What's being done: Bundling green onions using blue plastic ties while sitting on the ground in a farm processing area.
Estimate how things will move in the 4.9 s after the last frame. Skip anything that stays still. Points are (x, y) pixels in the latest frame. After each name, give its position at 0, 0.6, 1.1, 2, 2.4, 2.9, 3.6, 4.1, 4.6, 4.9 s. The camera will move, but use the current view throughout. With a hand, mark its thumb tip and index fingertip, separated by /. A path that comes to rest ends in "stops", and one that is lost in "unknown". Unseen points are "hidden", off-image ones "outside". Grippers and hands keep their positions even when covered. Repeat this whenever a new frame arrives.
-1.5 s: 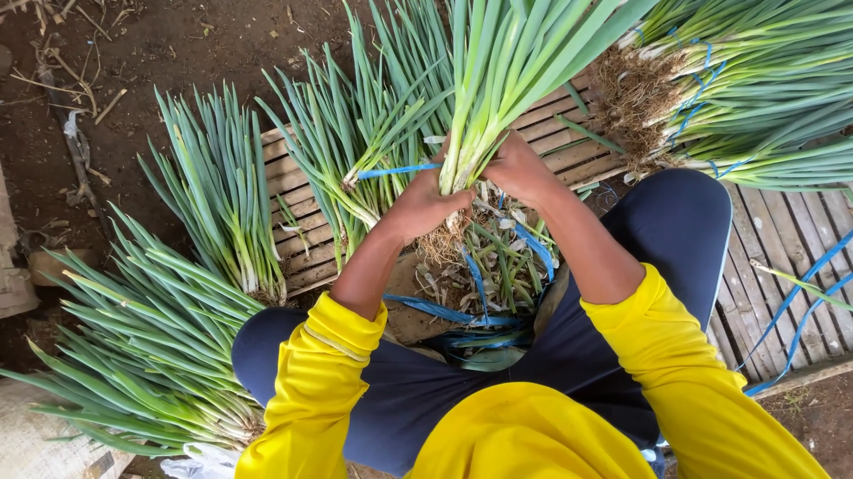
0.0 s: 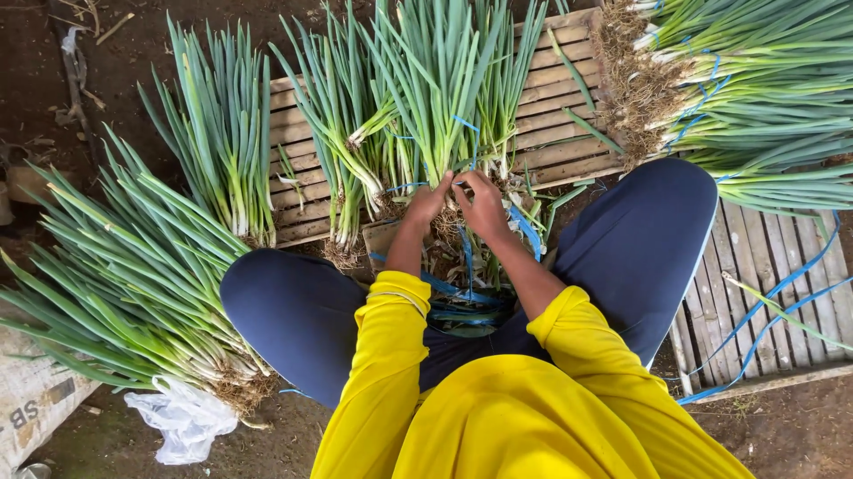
bunch of green onions: (440, 113) (443, 120) (451, 117) (467, 120) (468, 115) (473, 120) (478, 114) stops
blue plastic tie: (469, 149) (461, 173) (454, 182) (456, 198) (454, 189) stops
left hand: (451, 171)/(431, 189) (435, 176)/(441, 198) (447, 184)/(435, 192) (453, 188)/(442, 181) (449, 189)/(445, 187) (450, 189)/(447, 178) (446, 185)/(447, 185) (450, 184)/(452, 183) (449, 192)/(452, 180) (453, 193)/(454, 188)
right hand: (456, 183)/(455, 177) (458, 190)/(466, 176) (460, 194)/(458, 185) (465, 198)/(464, 192) (462, 191)/(461, 186) (464, 194)/(463, 189) (461, 187)/(459, 181) (461, 189)/(456, 180) (461, 189)/(458, 182) (461, 189)/(465, 181)

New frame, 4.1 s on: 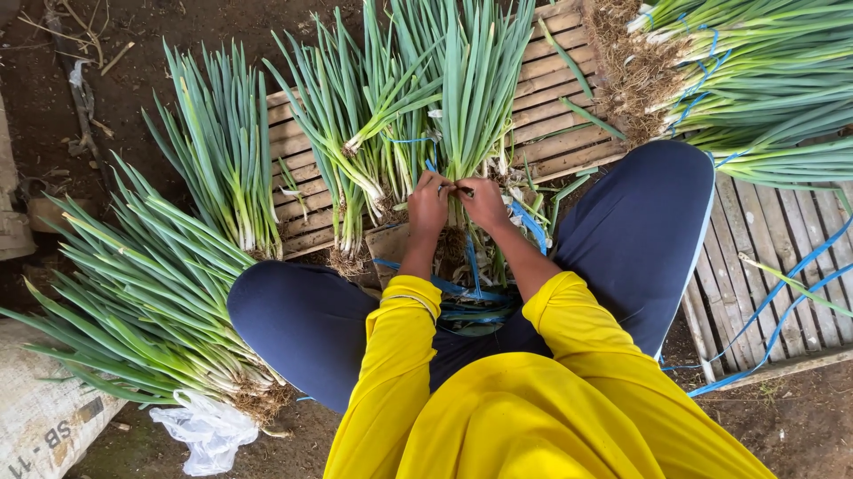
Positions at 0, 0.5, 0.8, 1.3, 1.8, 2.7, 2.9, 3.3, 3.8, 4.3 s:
left hand: (446, 183)/(448, 182) (446, 191)/(448, 179) (450, 192)/(451, 187) (442, 192)/(444, 188) (440, 192)/(444, 195) (442, 190)/(445, 195) (443, 189)/(446, 196) (440, 184)/(443, 196) (434, 200)/(434, 197) (439, 198)/(440, 198)
right hand: (456, 187)/(451, 179) (456, 187)/(453, 180) (457, 187)/(460, 179) (461, 193)/(460, 186) (453, 195)/(456, 188) (452, 194)/(456, 187) (460, 194)/(459, 191) (463, 195)/(462, 191) (468, 200)/(468, 200) (459, 189)/(458, 186)

